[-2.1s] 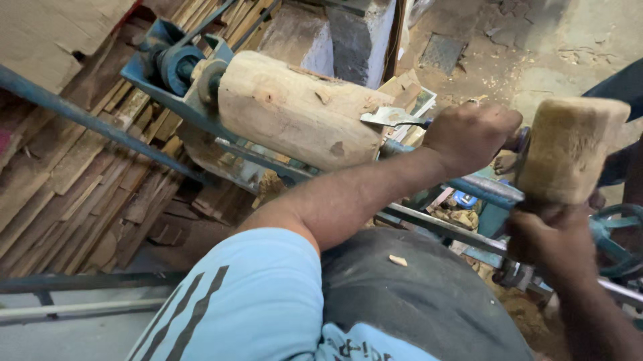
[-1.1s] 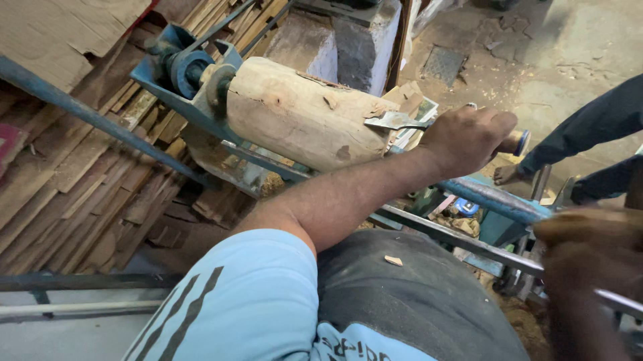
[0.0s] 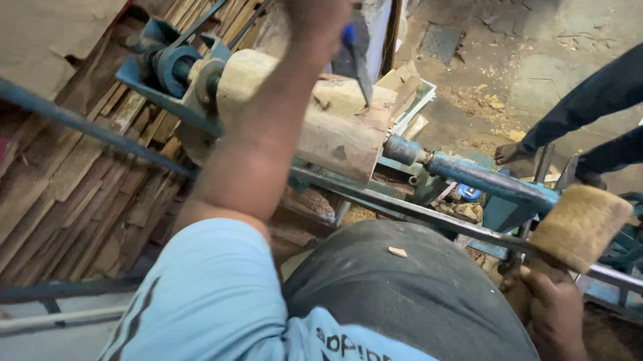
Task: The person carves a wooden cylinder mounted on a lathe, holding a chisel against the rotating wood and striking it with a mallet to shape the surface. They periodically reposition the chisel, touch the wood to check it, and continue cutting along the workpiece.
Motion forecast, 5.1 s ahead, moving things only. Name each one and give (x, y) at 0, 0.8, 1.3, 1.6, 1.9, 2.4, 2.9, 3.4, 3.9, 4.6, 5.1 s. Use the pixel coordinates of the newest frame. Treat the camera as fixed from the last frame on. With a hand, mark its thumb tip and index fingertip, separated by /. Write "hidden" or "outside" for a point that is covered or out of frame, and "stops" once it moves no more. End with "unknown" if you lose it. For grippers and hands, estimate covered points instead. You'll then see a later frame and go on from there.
wide chisel with blue collar: (351, 42) (454, 104) (459, 108) (459, 115) (446, 112) (464, 113) (460, 106) (458, 105) (456, 106) (449, 105) (450, 103)
wooden mallet: (568, 246) (583, 229) (622, 204) (626, 161) (583, 162) (630, 212) (635, 204) (639, 208) (627, 175) outside (631, 165)
left hand: outside (543, 98)/(555, 81) (542, 109)/(554, 98) (557, 122)/(550, 109) (534, 119)/(531, 114) (555, 107)/(569, 96) (537, 99)/(553, 91) (540, 104)/(548, 94) (533, 104)/(535, 98) (522, 104)/(525, 96) (514, 101)/(516, 94)
right hand: (523, 270)/(517, 268) (541, 260)/(531, 262) (589, 226)/(594, 203) (574, 212)/(582, 197) (547, 212)/(550, 201) (622, 218)/(634, 198) (621, 219)/(625, 200) (604, 194)/(611, 177) (579, 189)/(592, 176) (593, 185)/(598, 175) (561, 185)/(567, 178)

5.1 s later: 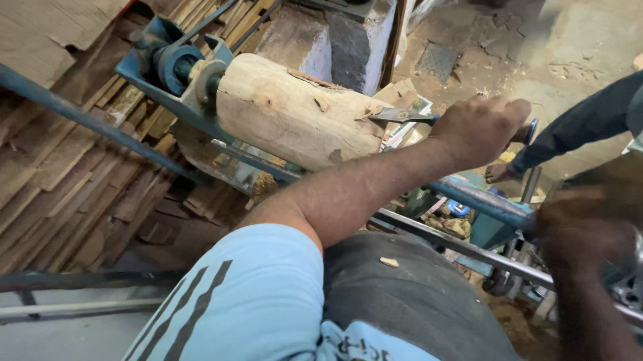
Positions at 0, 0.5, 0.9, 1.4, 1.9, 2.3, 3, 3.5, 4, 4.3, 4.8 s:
wide chisel with blue collar: (442, 121) (352, 50) (408, 44) (438, 149) (434, 148) (436, 150) (437, 147) (440, 141) (431, 139) (438, 135) (444, 135)
wooden mallet: (608, 193) (575, 225) (555, 238) (557, 242) (519, 209) (575, 241) (567, 238) (574, 243) (507, 200) (569, 229) (570, 241)
left hand: (502, 124)/(505, 117) (346, 15)/(338, 1) (431, 32)/(416, 5) (500, 177)/(503, 174) (493, 172)/(498, 167) (501, 171)/(498, 169) (501, 167)/(497, 165) (505, 155)/(501, 151) (492, 162)/(484, 159) (497, 156)/(495, 146) (507, 152)/(505, 141)
right hand: (542, 207)/(549, 200) (533, 254)/(532, 249) (519, 264)/(516, 258) (519, 267)/(516, 259) (482, 243)/(495, 231) (536, 258)/(543, 251) (501, 237)/(516, 230) (521, 241)/(531, 235) (475, 234)/(484, 226) (527, 251)/(528, 242) (529, 251)/(536, 243)

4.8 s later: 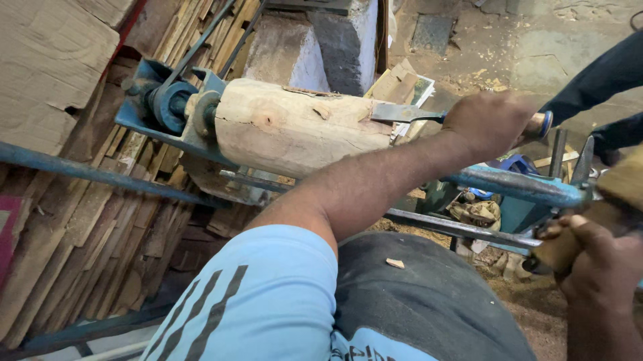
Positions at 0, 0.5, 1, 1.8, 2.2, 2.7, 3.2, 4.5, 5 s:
wide chisel with blue collar: (452, 118) (451, 117) (460, 125) (448, 116) (445, 116) (442, 117) (437, 114) (370, 45) (436, 123)
wooden mallet: (613, 209) (606, 209) (617, 192) (600, 158) (610, 168) (618, 209) (539, 162) (591, 213) (599, 219)
left hand: (525, 125)/(521, 114) (520, 128)/(513, 114) (553, 132)/(545, 125) (523, 126)/(521, 115) (513, 124)/(517, 118) (504, 119)/(506, 113) (501, 119)/(501, 111) outside (503, 141)/(510, 137)
right hand: (568, 226)/(575, 216) (584, 190)/(580, 184) (585, 204)/(571, 205) (553, 205)/(571, 190) (557, 212)/(569, 198) (573, 200)/(579, 191) (526, 199)/(529, 196) (551, 245)/(545, 242) (560, 251)/(547, 256)

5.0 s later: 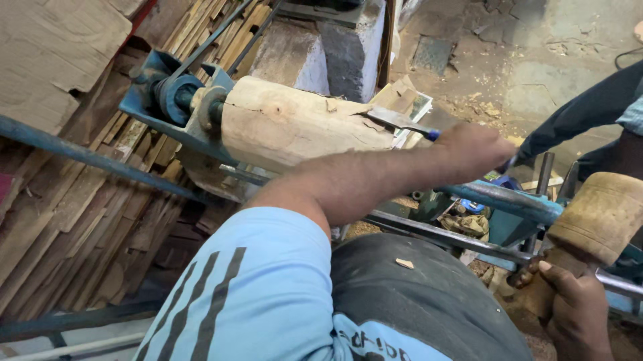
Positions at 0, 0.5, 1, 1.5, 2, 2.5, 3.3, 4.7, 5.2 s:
wide chisel with blue collar: (435, 136) (438, 126) (436, 132) (437, 126) (434, 133) (431, 129) (435, 125) (337, 118) (334, 146)
wooden mallet: (583, 239) (573, 256) (570, 259) (566, 254) (578, 237) (596, 194) (610, 194) (528, 214) (545, 243)
left hand: (497, 157)/(503, 154) (503, 137)/(503, 134) (496, 147)/(497, 146) (501, 138)/(501, 139) (491, 145)/(493, 144) (489, 135)/(487, 132) (494, 129)/(493, 125) (398, 104)/(400, 95) (364, 155)/(371, 139)
right hand: (545, 267)/(533, 272) (537, 283)/(533, 270) (534, 286)/(529, 277) (535, 278)/(530, 270) (540, 265)/(536, 258) (545, 206)/(546, 207) (562, 188)/(556, 189) (502, 245)/(495, 250) (515, 268)/(511, 266)

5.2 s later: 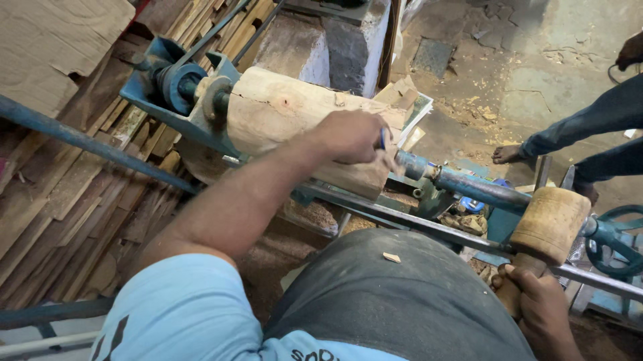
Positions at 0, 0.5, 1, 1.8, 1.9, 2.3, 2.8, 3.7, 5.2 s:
wide chisel with blue collar: (337, 140) (281, 112) (291, 97) (291, 88) (277, 103) (263, 195) (263, 160) (275, 118) (395, 81)
wooden mallet: (541, 244) (528, 241) (535, 247) (545, 277) (543, 282) (538, 280) (514, 263) (477, 220) (531, 289)
wooden cylinder log: (313, 128) (316, 134) (317, 133) (319, 133) (317, 131) (314, 137) (312, 149) (319, 142) (318, 133)
left hand: (367, 151)/(374, 136) (339, 133)/(334, 115) (345, 100)/(336, 87) (345, 116)/(332, 96) (342, 127)/(328, 105) (313, 200)/(318, 162) (317, 167)/(319, 124) (337, 138)/(321, 116) (394, 94)/(382, 76)
right hand: (510, 268)/(506, 266) (504, 266)/(500, 267) (508, 271)/(501, 273) (508, 304)/(501, 302) (506, 306)/(500, 305) (503, 305)/(497, 307) (486, 296)/(481, 294) (448, 261)/(456, 248) (490, 316)/(491, 309)

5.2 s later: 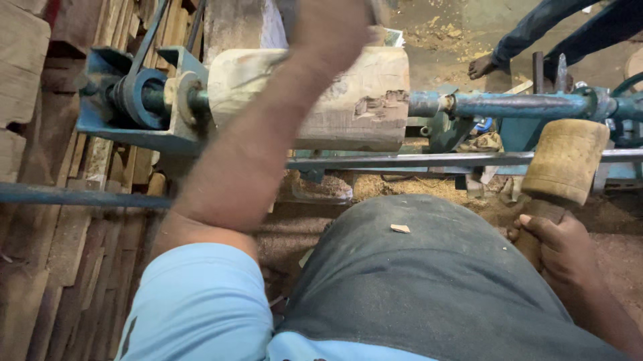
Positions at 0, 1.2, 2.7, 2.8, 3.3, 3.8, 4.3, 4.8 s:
wide chisel with blue collar: (372, 14) (480, 94) (461, 94) (461, 93) (459, 95) (455, 97) (467, 92) (467, 90)
wooden mallet: (558, 183) (595, 158) (600, 126) (581, 120) (586, 122) (573, 123) (592, 121) (577, 114)
left hand: (375, 30)/(356, 13) (566, 82)/(569, 79) (536, 91)/(529, 90) (529, 90)/(527, 90) (525, 95)/(522, 96) (519, 99)/(519, 99) (539, 85)/(536, 83) (549, 85)/(546, 83)
right hand: (526, 220)/(524, 214) (562, 195)/(559, 183) (561, 152)/(564, 137) (545, 159)/(550, 139) (553, 153)/(553, 146) (538, 166)/(529, 160) (545, 154)/(550, 136) (554, 161)/(548, 158)

